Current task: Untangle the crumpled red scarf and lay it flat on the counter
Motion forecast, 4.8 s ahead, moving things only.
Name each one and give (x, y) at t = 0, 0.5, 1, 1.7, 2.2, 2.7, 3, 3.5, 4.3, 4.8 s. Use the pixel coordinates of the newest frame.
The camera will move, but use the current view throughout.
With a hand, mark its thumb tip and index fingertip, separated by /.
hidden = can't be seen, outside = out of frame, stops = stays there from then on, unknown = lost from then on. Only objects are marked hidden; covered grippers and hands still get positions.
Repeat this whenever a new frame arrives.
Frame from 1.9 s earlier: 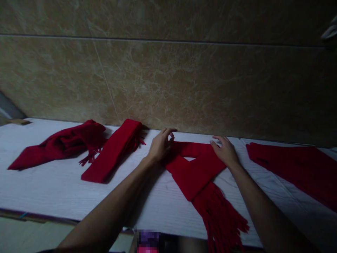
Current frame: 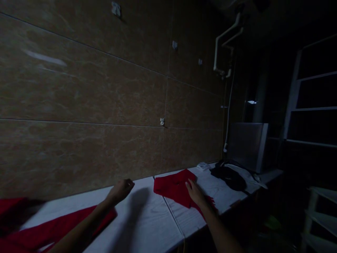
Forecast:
red scarf folded crosswise: (58, 232) (58, 232) (58, 232) (58, 232) outside (60, 233) (99, 212) (155, 199) (155, 206) (153, 207)
red scarf folded crosswise: (178, 188) (180, 188) (179, 189) (154, 197) (156, 203) (156, 203) (156, 203) hidden hidden hidden
left hand: (133, 183)/(133, 188) (160, 180)/(155, 187) (162, 179)/(158, 187) (71, 197)/(69, 200) unknown
right hand: (187, 183)/(188, 180) (187, 189)/(188, 185) (186, 191)/(186, 188) (143, 205)/(143, 200) (103, 216)/(107, 208) (100, 212)/(109, 203) (135, 182)/(138, 179) (174, 167)/(175, 167) (173, 179)/(176, 180) (171, 178)/(168, 183)

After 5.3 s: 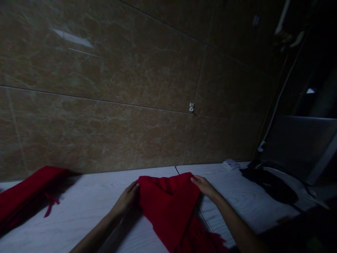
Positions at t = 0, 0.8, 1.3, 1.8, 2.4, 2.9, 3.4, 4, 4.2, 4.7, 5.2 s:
red scarf folded into a strip: (29, 193) (29, 193) (29, 193) (29, 193) (26, 216) (120, 202) (177, 150) (197, 166) hidden hidden hidden
red scarf folded crosswise: (170, 207) (200, 193) (220, 182) (185, 172) stops
left hand: (143, 182)/(146, 180) (133, 187)/(135, 182) unknown
right hand: (190, 178)/(187, 179) (202, 214)/(195, 196) (218, 194)/(215, 183) (161, 180)/(163, 182) (132, 180)/(135, 188) (144, 191)/(135, 175) (184, 161)/(179, 162) (132, 183)/(141, 189) (138, 178)/(146, 184) (136, 180)/(143, 187) (136, 181)/(143, 189)

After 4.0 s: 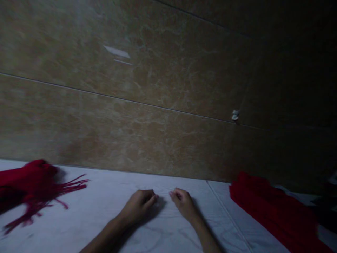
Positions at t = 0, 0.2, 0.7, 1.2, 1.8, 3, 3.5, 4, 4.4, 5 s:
crumpled red fringed scarf: (26, 186) (26, 186) outside outside (38, 212) (59, 215) (56, 218) (66, 215) (75, 217) (69, 220)
left hand: (159, 194)/(155, 206) (135, 175)/(137, 174) (115, 179)/(107, 172) (84, 181)/(93, 170) (159, 205)/(168, 182) (158, 209)/(155, 206) (152, 186)/(150, 189) (143, 174)/(139, 180) (156, 198)/(156, 199) (153, 192)/(153, 177)
right hand: (169, 193)/(177, 202) (174, 189)/(181, 197) (172, 190)/(177, 200) (172, 192)/(177, 202) (171, 189)/(159, 196) (162, 193)/(164, 198) (172, 186)/(175, 185) (182, 184)/(181, 175) (186, 181)/(186, 181) (165, 189)/(154, 192)

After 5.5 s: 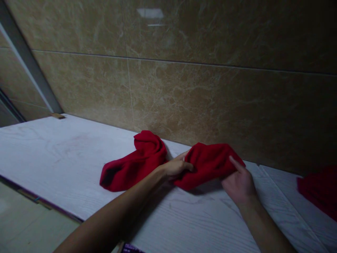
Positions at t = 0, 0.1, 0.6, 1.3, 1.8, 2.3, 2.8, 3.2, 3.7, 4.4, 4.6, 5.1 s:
crumpled red fringed scarf: (150, 160) (150, 161) (157, 156) (158, 151) (181, 149) (190, 160) (192, 161) (197, 162) (194, 158) (199, 155) (201, 158) (201, 160)
left hand: (198, 173)/(206, 153) (199, 173)/(205, 159) (195, 168)/(192, 170) (185, 166)/(189, 160) (180, 143)/(182, 143) (185, 156)/(185, 153) (184, 158)/(187, 157) (194, 167)/(197, 166) (186, 166)/(188, 157) (200, 161)/(198, 150) (199, 164)/(198, 164) (195, 151)/(198, 156)
right hand: (227, 155)/(224, 146) (235, 155)/(234, 145) (264, 162)/(260, 149) (268, 164)/(263, 153) (250, 161)/(243, 152) (251, 161)/(243, 153) (242, 157)/(232, 152) (203, 162)/(198, 163) (221, 160)/(221, 156) (236, 157)/(233, 143) (230, 158)/(223, 145) (243, 156)/(236, 145)

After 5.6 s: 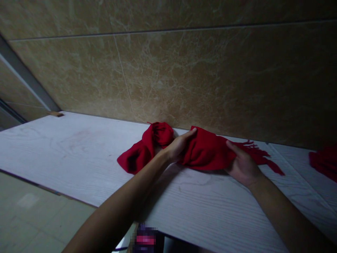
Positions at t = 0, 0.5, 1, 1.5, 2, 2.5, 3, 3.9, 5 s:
crumpled red fringed scarf: (200, 150) (207, 141) (204, 140) (202, 144) (199, 145) (201, 144) (201, 137) (201, 148) (203, 148)
left hand: (197, 131)/(209, 137) (210, 156)/(205, 153) (208, 148)/(205, 146) (209, 150)/(210, 140) (201, 135)/(199, 141) (190, 153)/(191, 152) (190, 135)/(190, 138) (205, 143)/(202, 141) (189, 152)/(189, 147)
right hand: (221, 141)/(215, 135) (245, 133)/(234, 124) (246, 130)/(226, 128) (214, 142)/(203, 140) (227, 139)/(215, 133) (241, 135)/(230, 128) (250, 131)/(238, 125) (225, 138)/(206, 142) (222, 140)/(221, 137)

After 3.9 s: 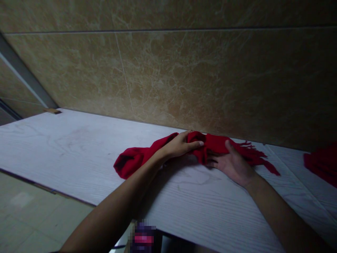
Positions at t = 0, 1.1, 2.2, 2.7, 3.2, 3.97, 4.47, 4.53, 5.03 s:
crumpled red fringed scarf: (200, 148) (202, 148) (201, 146) (205, 147) (202, 147) (204, 155) (206, 154) (206, 155) (211, 154)
left hand: (204, 143)/(201, 141) (189, 152)/(189, 147) (196, 132)/(204, 140) (213, 153)/(212, 147) (197, 135)/(202, 138) (196, 155)/(190, 156) (208, 136)/(206, 141) (210, 138)/(209, 142) (215, 166)/(211, 147)
right hand: (224, 138)/(206, 142) (221, 140)/(220, 137) (234, 133)/(223, 134) (213, 142)/(200, 141) unknown

